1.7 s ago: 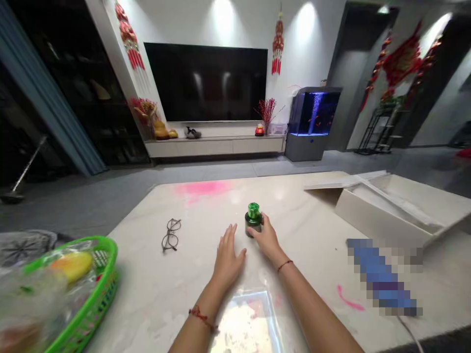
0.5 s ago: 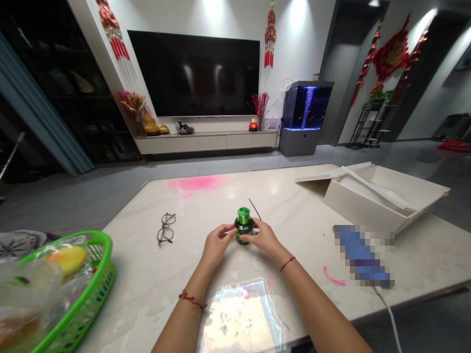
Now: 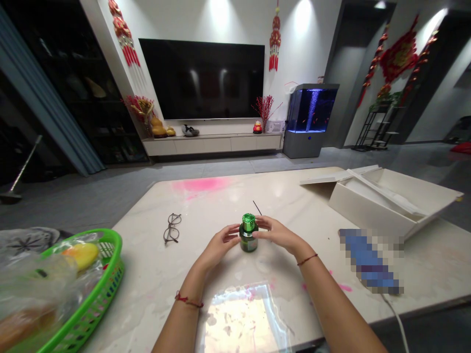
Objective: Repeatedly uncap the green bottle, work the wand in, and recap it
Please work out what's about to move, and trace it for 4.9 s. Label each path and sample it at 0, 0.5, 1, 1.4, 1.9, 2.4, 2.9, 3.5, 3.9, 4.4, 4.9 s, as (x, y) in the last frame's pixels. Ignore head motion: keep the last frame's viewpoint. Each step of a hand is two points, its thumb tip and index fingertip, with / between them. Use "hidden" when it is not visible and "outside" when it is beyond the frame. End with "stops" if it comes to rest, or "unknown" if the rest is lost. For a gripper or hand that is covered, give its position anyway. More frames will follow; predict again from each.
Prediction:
left hand: (242, 241)/(244, 227) (256, 247)/(247, 228) stops

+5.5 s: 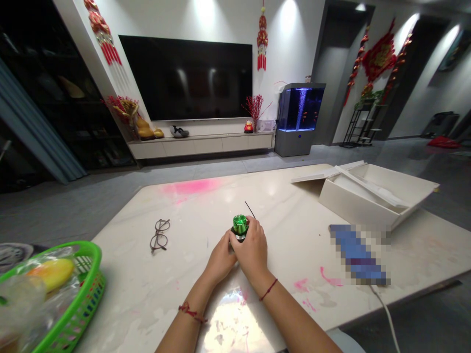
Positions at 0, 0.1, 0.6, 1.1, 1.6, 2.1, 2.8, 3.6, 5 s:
left hand: (241, 250)/(240, 232) (241, 249)/(241, 233) (246, 249)/(241, 229) (228, 233)/(231, 226) (233, 233)/(235, 227) stops

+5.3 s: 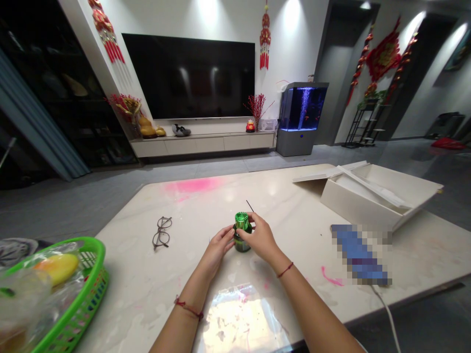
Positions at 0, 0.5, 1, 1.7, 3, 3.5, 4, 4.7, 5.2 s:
shiny green bottle cap: (241, 221) (242, 220) (241, 220) (242, 220) (242, 220) (242, 220) (242, 220) (242, 219) (257, 213)
right hand: (240, 230)/(241, 217) (239, 232)/(244, 212) (239, 229)/(242, 216) (238, 231)/(246, 209) (237, 231)/(244, 215) (240, 230)/(241, 217) (240, 230)/(245, 218) (239, 228)/(241, 216) (253, 220)/(255, 211)

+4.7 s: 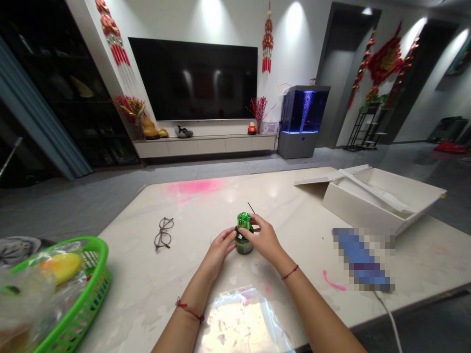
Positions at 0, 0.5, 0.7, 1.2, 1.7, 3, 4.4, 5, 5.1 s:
shiny green bottle cap: (244, 221) (258, 215) (267, 226) (263, 249) stops
short white wick stick: hidden hidden hidden hidden hidden hidden (264, 233) (263, 222) (263, 222)
right hand: (241, 230)/(243, 218) (255, 223)/(257, 214) (267, 234)/(267, 226) (268, 260)/(262, 246) (269, 260)/(261, 247) (267, 235)/(270, 239) (269, 232)/(268, 231) (267, 219)/(263, 216) (266, 219)/(263, 216)

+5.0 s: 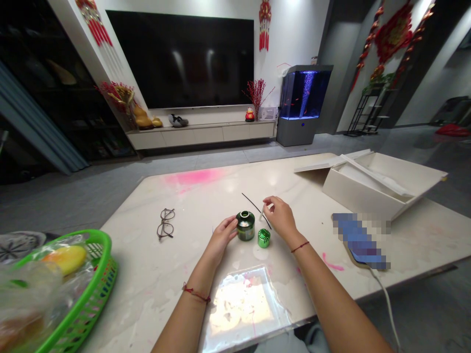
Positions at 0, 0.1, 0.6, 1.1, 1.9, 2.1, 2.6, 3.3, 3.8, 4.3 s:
short white wick stick: (263, 210) (263, 209) (264, 212) (260, 197) (251, 203) (250, 204) (249, 202) (248, 207) (245, 212) hidden
right hand: (267, 206)/(263, 203) (266, 207)/(263, 204) (262, 213)/(260, 213) (257, 199)/(257, 197) (249, 204)/(248, 204) (249, 204)/(252, 194) (251, 201)/(253, 189) (248, 203)/(247, 204) (245, 211)/(243, 212) (245, 211)/(243, 211)

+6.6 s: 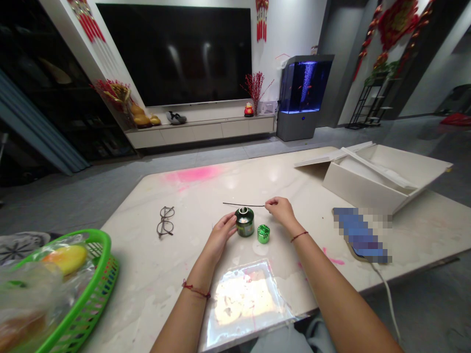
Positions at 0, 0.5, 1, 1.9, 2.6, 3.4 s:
long thin black wand: (247, 205) (260, 191) (265, 190) (260, 194) (264, 184) (268, 173)
right hand: (268, 207)/(266, 206) (274, 183)/(274, 182) (275, 174)/(275, 173) (258, 197)/(257, 197) (260, 194)/(259, 193) (258, 187)/(257, 184)

